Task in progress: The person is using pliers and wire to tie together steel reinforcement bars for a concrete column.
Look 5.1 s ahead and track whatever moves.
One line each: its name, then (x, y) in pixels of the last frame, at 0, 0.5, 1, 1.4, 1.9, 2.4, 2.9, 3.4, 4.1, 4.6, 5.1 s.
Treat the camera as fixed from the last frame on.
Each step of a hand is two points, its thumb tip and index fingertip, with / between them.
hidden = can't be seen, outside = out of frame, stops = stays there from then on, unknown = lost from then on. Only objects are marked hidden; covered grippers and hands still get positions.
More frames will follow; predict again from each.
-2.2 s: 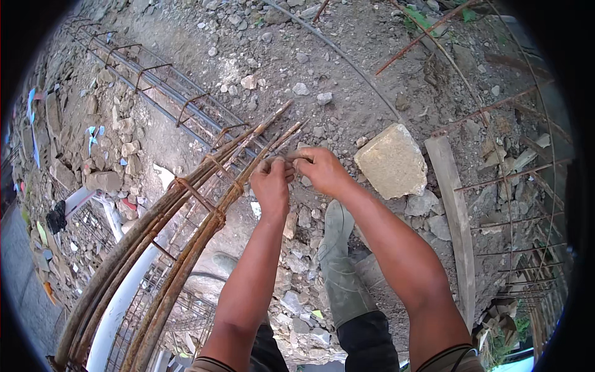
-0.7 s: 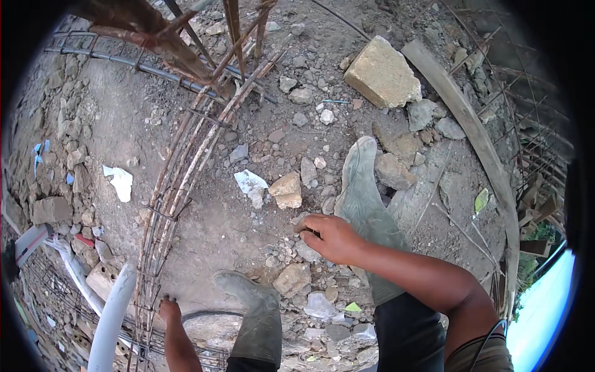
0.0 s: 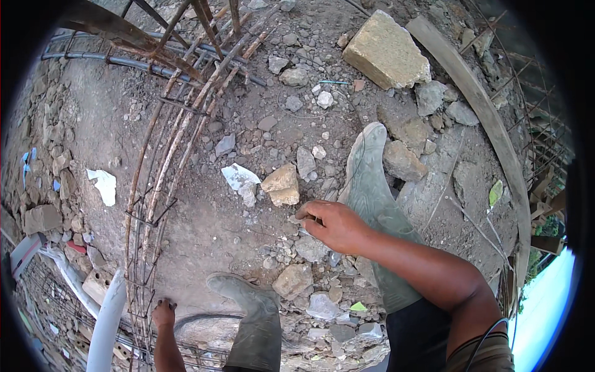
metal pliers with orange-banded black handles: hidden (306, 257) (444, 155) (456, 94) (314, 60) (300, 71) (309, 76) (318, 55) (311, 76) (307, 77) (317, 59)
left hand: (173, 306)/(166, 304) (292, 335)/(279, 349) (441, 187)/(388, 164) (375, 109)/(374, 134) (249, 61)/(249, 77) (241, 83)/(250, 87) (285, 66)/(292, 79) (275, 48)/(284, 64) (274, 60)/(287, 76) (281, 57)/(288, 77) (289, 60)/(295, 76)
right hand: (303, 227)/(300, 221) (369, 176)/(309, 195) (413, 194)/(402, 201) (430, 118)/(393, 100) (339, 102)/(319, 73) (332, 114)/(302, 98) (324, 142)/(321, 131) (332, 116)/(333, 132) (324, 136)/(333, 132) (317, 145)/(323, 150) (333, 106)/(328, 119)

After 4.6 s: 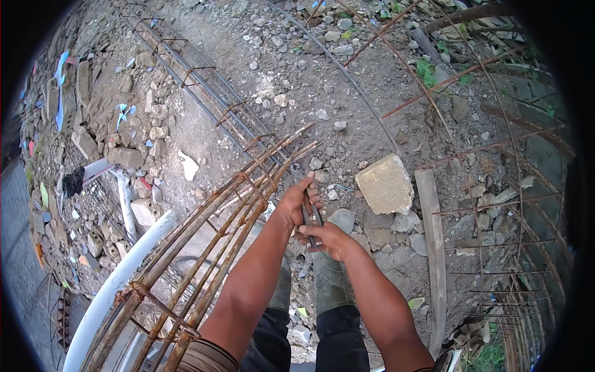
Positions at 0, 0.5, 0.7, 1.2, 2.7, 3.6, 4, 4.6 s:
metal pliers with orange-banded black handles: (308, 206) (316, 200) (318, 197) (333, 239) (338, 186) stops
thin steel tie wire: hidden hidden hidden hidden (274, 169) (263, 177) (264, 185) (269, 183)
left hand: (314, 173)/(311, 187) (318, 176)/(317, 185) (317, 182)/(314, 186) (334, 226)/(333, 226) (251, 167)/(254, 162) (255, 176)/(253, 172) (267, 184)/(255, 182) (262, 182)/(261, 189)
right hand: (303, 228)/(309, 228) (316, 219)/(316, 218) (323, 223)/(334, 209) (316, 253)/(323, 239) (277, 171)/(278, 163) (270, 180)/(270, 179) (265, 190)/(267, 179) (272, 185)/(271, 179)

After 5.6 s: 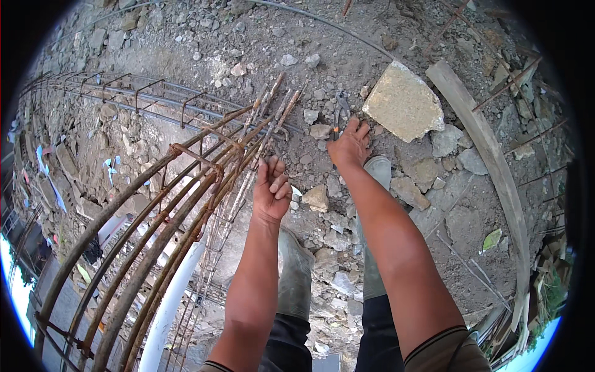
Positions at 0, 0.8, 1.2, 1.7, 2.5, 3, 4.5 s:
metal pliers with orange-banded black handles: (342, 125) (295, 188) (294, 187) (295, 193) (288, 197) (286, 200) (353, 129)
left hand: (259, 162)/(269, 163) (263, 175)/(269, 175) (285, 167)/(290, 174) (285, 158)/(289, 169) (273, 161)/(282, 171) (283, 168)/(286, 178) (272, 195)/(267, 182)
right hand: (335, 144)/(357, 118) (300, 204)/(289, 178) (301, 211)/(302, 172) (303, 218)/(308, 205) (289, 216)/(287, 227) (296, 201)/(285, 223) (349, 163)/(353, 140)

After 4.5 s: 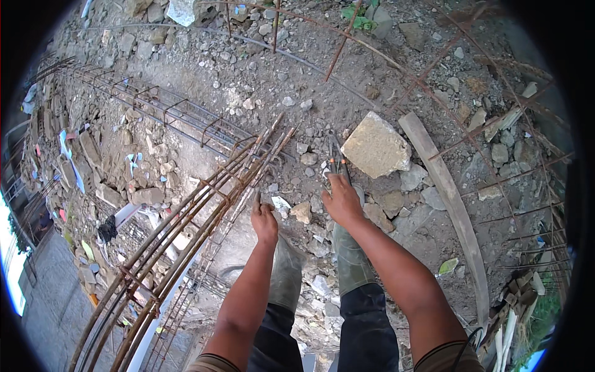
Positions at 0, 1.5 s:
left hand: (270, 205)/(267, 194) (269, 175)/(273, 173)
right hand: (330, 189)/(335, 171) (282, 164)/(283, 166)

